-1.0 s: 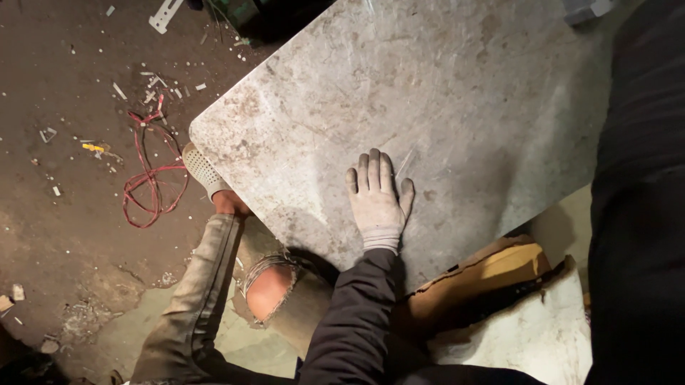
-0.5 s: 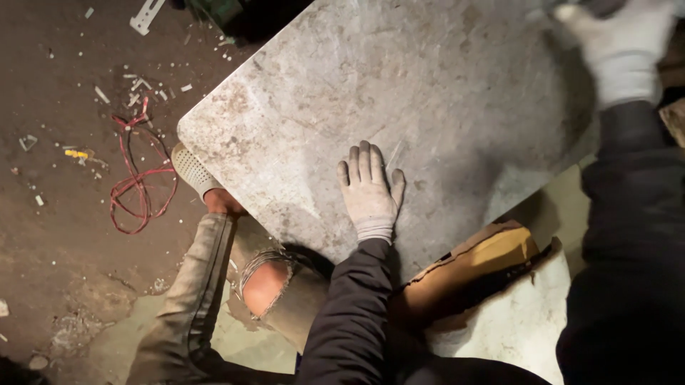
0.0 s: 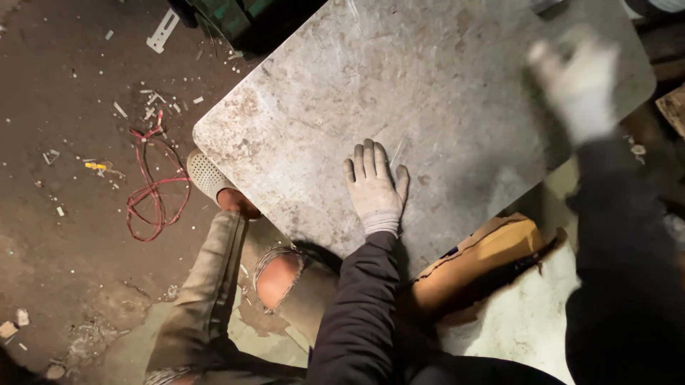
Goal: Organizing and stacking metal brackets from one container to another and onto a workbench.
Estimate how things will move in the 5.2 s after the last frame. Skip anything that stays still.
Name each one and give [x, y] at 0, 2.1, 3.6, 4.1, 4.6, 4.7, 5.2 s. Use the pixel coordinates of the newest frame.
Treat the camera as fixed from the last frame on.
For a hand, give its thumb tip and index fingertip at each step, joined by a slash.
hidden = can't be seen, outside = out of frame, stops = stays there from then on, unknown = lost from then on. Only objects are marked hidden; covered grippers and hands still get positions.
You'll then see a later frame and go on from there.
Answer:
left hand: [403, 168]/[376, 143] outside outside outside outside outside outside
right hand: [532, 67]/[560, 56] outside outside outside outside outside outside

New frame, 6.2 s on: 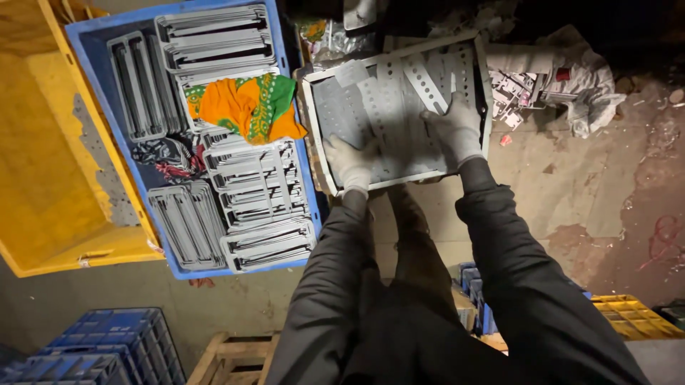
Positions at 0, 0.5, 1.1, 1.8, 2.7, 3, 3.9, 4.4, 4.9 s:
small stack of gray perforated metal brackets: [437, 98] [461, 107] [443, 113] [456, 116] [320, 226] [289, 271] [283, 277] [323, 318] [322, 314]
left hand: [375, 141]/[329, 134] [379, 138]/[334, 132] [370, 135]/[326, 129] [433, 123]/[410, 97] [315, 228]/[300, 215] [284, 275]/[269, 270] [269, 295]/[275, 275] [306, 317]/[305, 304] [314, 317]/[313, 308]
right hand: [422, 113]/[450, 100] [449, 107]/[467, 87] [436, 118]/[451, 92] [451, 127]/[476, 97] [329, 240]/[316, 216] [300, 280]/[284, 252] [292, 289]/[275, 265] [326, 341]/[318, 323] [331, 337]/[322, 290]

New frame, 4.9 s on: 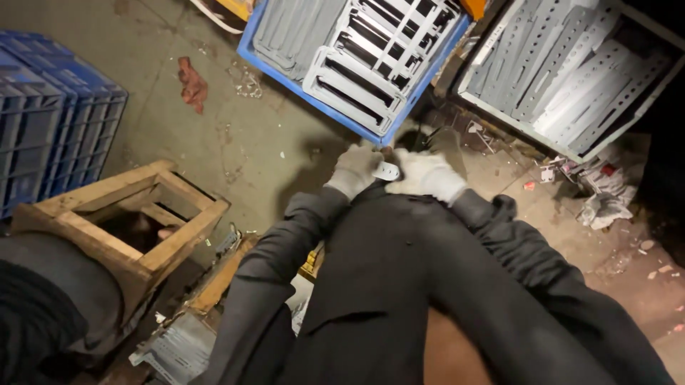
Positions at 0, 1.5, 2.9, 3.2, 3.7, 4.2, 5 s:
small stack of gray perforated metal brackets: [390, 171] [375, 113] [386, 80] [386, 83] [387, 85] [393, 78] [398, 78]
left hand: [381, 168]/[380, 162] [353, 129]/[343, 112] [359, 70]/[363, 61] [356, 74]/[363, 62] [359, 75]/[361, 72] [379, 85]/[382, 53] [529, 66]/[499, 41]
right hand: [391, 191]/[402, 152] [409, 96]/[401, 82] [422, 97]/[444, 60] [424, 104]/[435, 80] [425, 100]/[434, 83] [508, 109]/[525, 97] [543, 56]/[576, 56]

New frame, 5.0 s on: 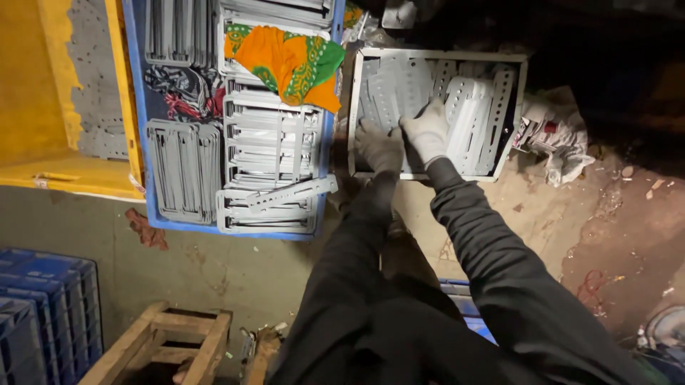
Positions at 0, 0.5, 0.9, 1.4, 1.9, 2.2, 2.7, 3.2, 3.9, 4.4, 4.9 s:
thick bundle of gray perforated metal brackets: hidden hidden hidden hidden [399, 111] [409, 114] [429, 114] [426, 115] [406, 114] [380, 123] [371, 137]
left hand: [399, 128]/[362, 119] [413, 130]/[379, 117] [404, 123]/[366, 116] [406, 125]/[372, 109] [400, 121]/[383, 119] [412, 126]/[405, 120] [425, 120]/[399, 111] [428, 118]/[428, 112] [395, 110]/[398, 104] [382, 140]/[377, 128] [384, 138]/[365, 122]
right hand: [405, 118]/[433, 103] [449, 121]/[456, 126] [461, 115]/[482, 113] [452, 119]/[459, 118] [412, 121]/[429, 103] [418, 117]/[432, 109] [433, 118]/[435, 106] [427, 127]/[448, 104] [432, 116]/[441, 97] [394, 137]/[396, 119] [387, 129]/[372, 112]

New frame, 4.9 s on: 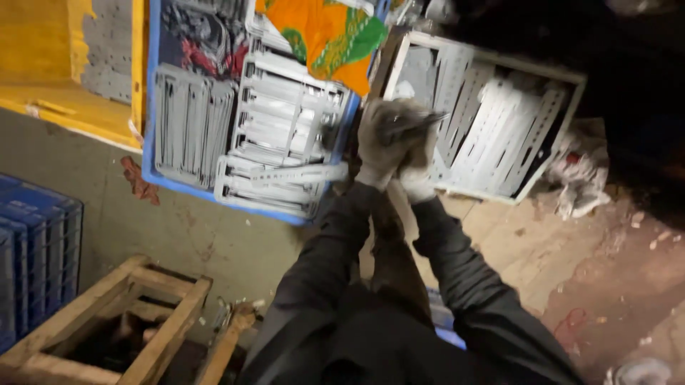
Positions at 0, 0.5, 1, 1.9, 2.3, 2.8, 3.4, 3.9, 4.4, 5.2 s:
thick bundle of gray perforated metal brackets: [405, 128] [367, 96] [375, 142] [373, 131] [353, 220] [357, 318] [326, 299] [290, 258] [320, 263] [353, 262]
left hand: [420, 132]/[403, 111] [370, 92]/[367, 80] [359, 147]/[355, 124] [349, 154]/[357, 133] [361, 211]/[379, 216] [354, 355]/[398, 323] [316, 324]/[328, 291] [305, 250]/[325, 229] [354, 259]/[355, 249] [379, 269]/[379, 260]
right hand: [424, 124]/[411, 101] [389, 130]/[399, 92] [393, 173]/[402, 156] [398, 149]/[398, 128] [408, 218]/[389, 201] [422, 344]/[458, 275] [370, 310]/[359, 278] [307, 307]/[309, 272] [294, 244]/[323, 169] [336, 214]/[336, 198]

